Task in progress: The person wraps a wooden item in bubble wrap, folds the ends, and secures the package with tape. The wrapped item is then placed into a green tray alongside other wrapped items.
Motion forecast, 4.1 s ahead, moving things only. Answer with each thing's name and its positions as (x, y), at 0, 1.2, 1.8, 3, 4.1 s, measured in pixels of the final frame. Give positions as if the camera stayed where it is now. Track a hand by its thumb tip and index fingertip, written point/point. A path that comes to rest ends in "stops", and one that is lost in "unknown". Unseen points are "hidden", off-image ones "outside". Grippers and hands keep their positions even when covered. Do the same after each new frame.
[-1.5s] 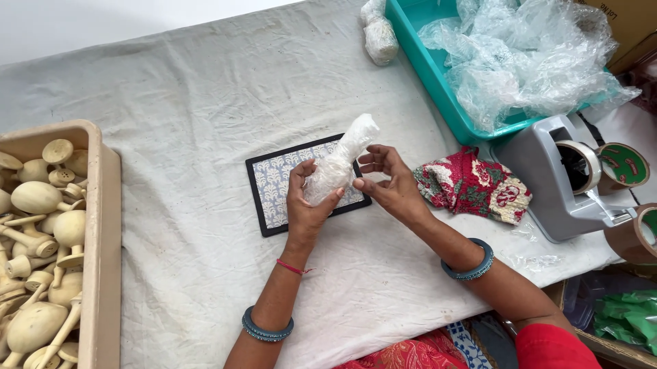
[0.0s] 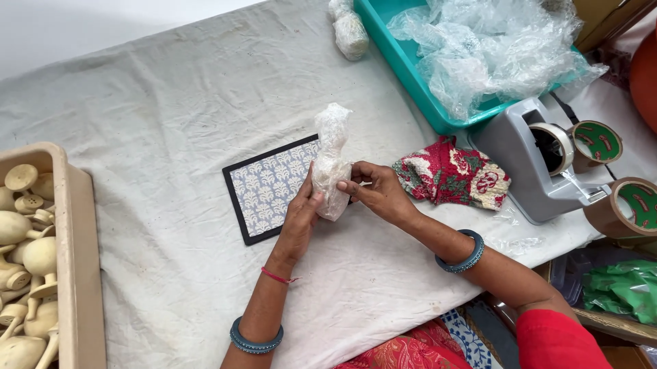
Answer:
bubble-wrapped wooden rattle: (332, 167) (322, 173) (318, 171) (321, 170) (316, 165)
strip of clear tape: hidden hidden (574, 183) (582, 200) hidden
left hand: (315, 190)/(315, 163) (323, 199)/(308, 172) (318, 195)/(306, 171) (324, 194)/(312, 171) (328, 195)/(298, 168)
right hand: (341, 184)/(339, 177) (595, 172)/(595, 164) (588, 188)/(582, 194) (601, 217)/(596, 218) (316, 183)/(327, 183)

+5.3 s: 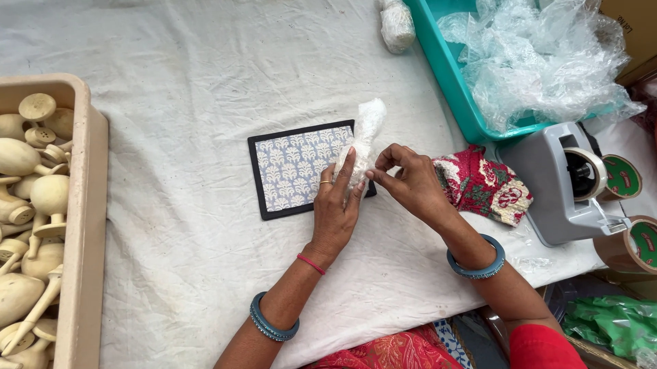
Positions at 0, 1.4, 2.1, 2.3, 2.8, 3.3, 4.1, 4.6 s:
bubble-wrapped wooden rattle: (359, 150) (365, 157) (348, 182) (346, 182) (351, 186) stops
left hand: (363, 183)/(354, 150) (349, 176)/(352, 149) (343, 158)/(353, 142) (353, 163)/(355, 154) (359, 168)/(356, 156) (355, 169)/(357, 155) (363, 163)/(360, 151) (361, 165)/(360, 157)
right hand: (367, 172)/(381, 168) (380, 171)/(369, 150) (344, 207)/(343, 179) (340, 208)/(344, 181) (362, 163)/(355, 138) (364, 151)/(361, 139) (363, 153)/(361, 147) (368, 149)/(366, 144)

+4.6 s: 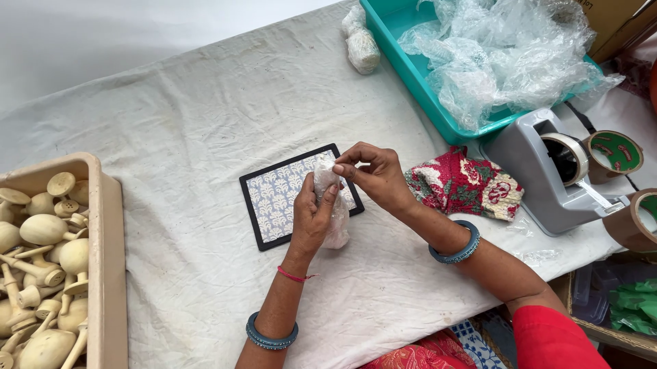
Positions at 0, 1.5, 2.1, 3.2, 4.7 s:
strip of clear tape: hidden (590, 193) (622, 198) hidden hidden
right hand: (337, 170)/(336, 166) (604, 197)/(603, 193) (643, 198)/(639, 204) (415, 203)/(420, 197) (337, 180)/(345, 171)

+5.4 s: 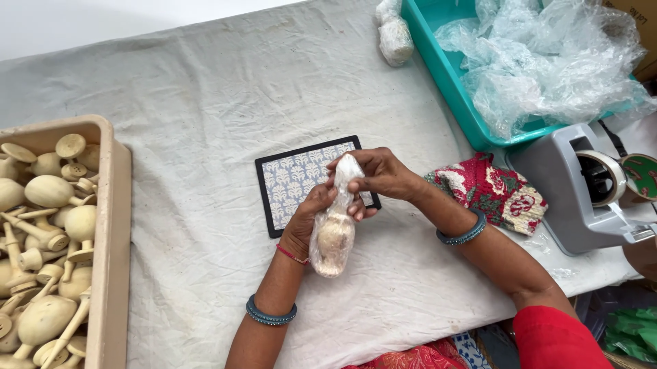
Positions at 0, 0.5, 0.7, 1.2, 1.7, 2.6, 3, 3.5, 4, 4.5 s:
bubble-wrapped wooden rattle: (337, 219) (344, 195) (344, 200) (324, 193) (299, 183) (307, 157) (327, 126) (370, 15) (361, 11) (367, 20)
left hand: (335, 188)/(357, 178) (351, 183)/(355, 180) (347, 187)/(355, 182) (330, 178)/(333, 168) (297, 163)/(307, 149) (307, 153)/(305, 142) (297, 147)/(290, 135) (314, 172)/(313, 160) stops
right hand: (350, 186)/(331, 167) (353, 156)/(344, 141) (356, 163)/(340, 143) (337, 158)/(336, 135) (333, 169)/(327, 150) (322, 192)/(330, 142) (336, 156)/(346, 127) (366, 49)/(382, 43) (360, 43)/(376, 40) (368, 50)/(387, 39)

